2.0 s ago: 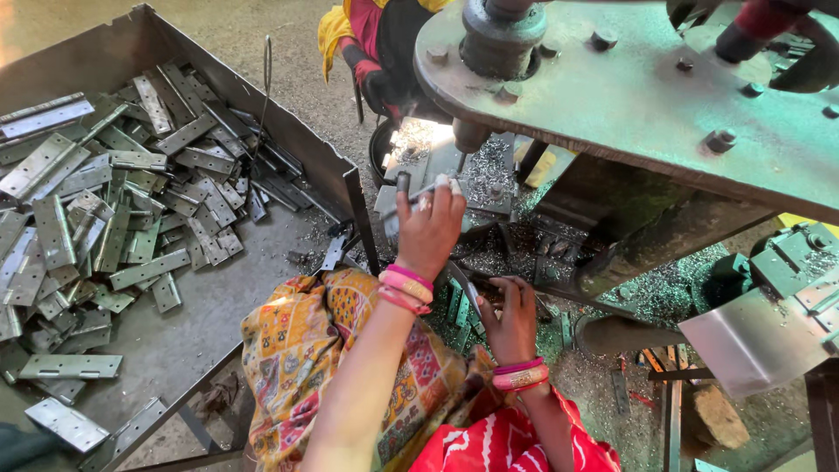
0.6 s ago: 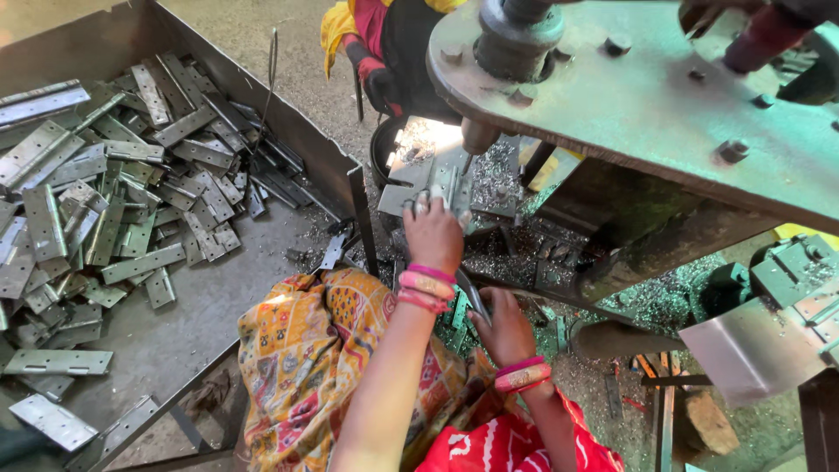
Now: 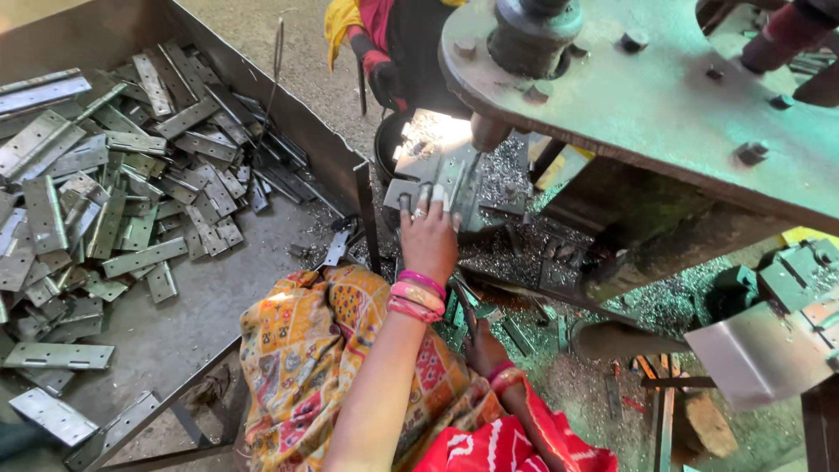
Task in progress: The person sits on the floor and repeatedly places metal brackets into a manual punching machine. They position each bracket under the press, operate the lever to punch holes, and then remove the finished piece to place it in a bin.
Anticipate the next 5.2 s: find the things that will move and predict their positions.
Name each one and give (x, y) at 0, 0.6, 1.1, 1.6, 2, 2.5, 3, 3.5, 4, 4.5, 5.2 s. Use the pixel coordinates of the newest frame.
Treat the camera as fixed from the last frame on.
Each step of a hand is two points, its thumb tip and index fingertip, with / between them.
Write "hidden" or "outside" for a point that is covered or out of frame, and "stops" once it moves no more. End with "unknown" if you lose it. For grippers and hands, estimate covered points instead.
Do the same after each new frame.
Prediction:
steel hinge with holes: (455, 181) (456, 181) (461, 166) (457, 162) (450, 150) hidden hidden hidden hidden hidden hidden
steel hinge with holes: (215, 232) (215, 232) (215, 232) (215, 232) (215, 232) (215, 232) (215, 232) (235, 225) (234, 255) (404, 227) (450, 188)
curved metal machine lever: (465, 304) (471, 304) (470, 300) (463, 306) (470, 295) (477, 289) (497, 290) (522, 295) (494, 292) (475, 285) (471, 289)
left hand: (456, 218)/(445, 215) (459, 219)/(448, 216) (463, 207)/(451, 207) (464, 200)/(452, 197) (457, 190)/(451, 191) (443, 206)/(434, 208) (281, 237)/(258, 229) (255, 214)/(250, 212) (239, 273)/(227, 260) (376, 240)/(375, 221) (460, 226)/(446, 217)
right hand: (463, 335)/(478, 323) (464, 333)/(481, 322) (462, 333)/(479, 326) (458, 333)/(473, 325) (471, 334)/(488, 323) (479, 329)/(498, 323) (502, 325)/(525, 305) (532, 339)/(554, 318) (494, 322)/(515, 301) (473, 312)/(490, 299) (468, 321)/(489, 301)

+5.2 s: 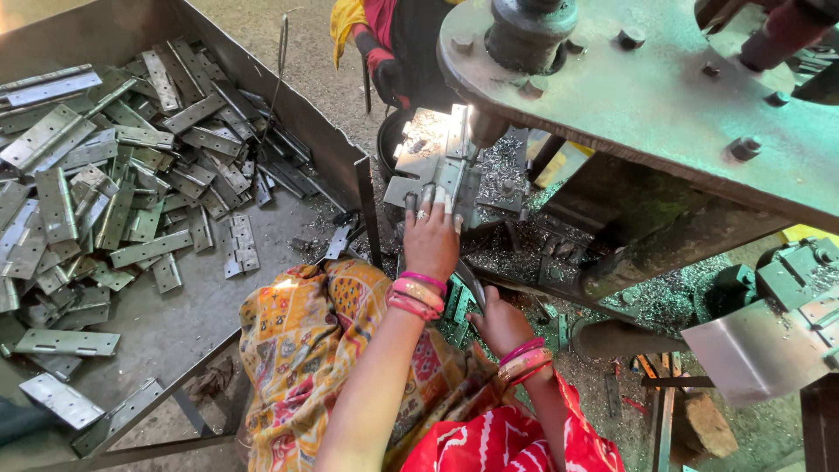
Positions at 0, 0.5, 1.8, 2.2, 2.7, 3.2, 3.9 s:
steel hinge with holes: (450, 181) (448, 178) (450, 160) (452, 157) (449, 139) (454, 182) (446, 190)
curved metal machine lever: (472, 283) (465, 301) (467, 290) (464, 300) (463, 300) (472, 277) (470, 278)
left hand: (460, 219)/(446, 210) (453, 215)/(441, 206) (454, 195)/(451, 195) (456, 193)/(452, 187) (455, 174)/(454, 178) (458, 222)/(450, 216) (452, 207)/(447, 188)
right hand: (468, 315)/(489, 295) (459, 330)/(474, 319) (467, 322)/(482, 313) (459, 326)/(473, 321) (463, 330)/(477, 321) (486, 289)/(510, 269) (486, 293)/(506, 275)

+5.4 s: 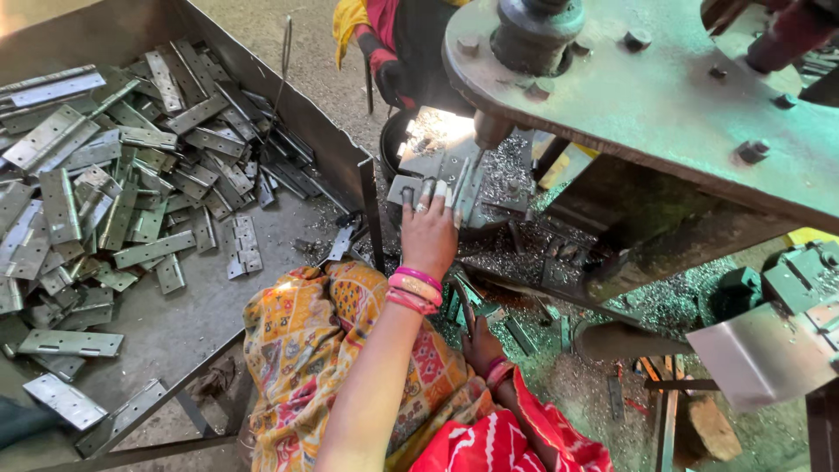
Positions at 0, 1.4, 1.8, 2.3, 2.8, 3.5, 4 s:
steel hinge with holes: (454, 184) (457, 150) hidden hidden hidden hidden hidden
steel hinge with holes: (241, 246) (241, 246) (241, 246) (231, 247) (269, 267) (250, 276) (366, 239)
curved metal machine lever: (465, 304) (476, 293) (479, 299) (482, 284) (489, 283) (489, 282) (474, 287)
left hand: (456, 218)/(446, 210) (459, 188)/(457, 187) (460, 195)/(458, 198) (268, 243)/(265, 236) (284, 287)/(283, 291) (258, 272)/(238, 251) (356, 262)/(367, 242)
right hand: (459, 331)/(475, 324) (477, 333)/(495, 324) (480, 335)/(490, 338) (499, 307)/(513, 292) (508, 308)/(520, 295) (498, 304)/(507, 290) (476, 307)/(488, 288)

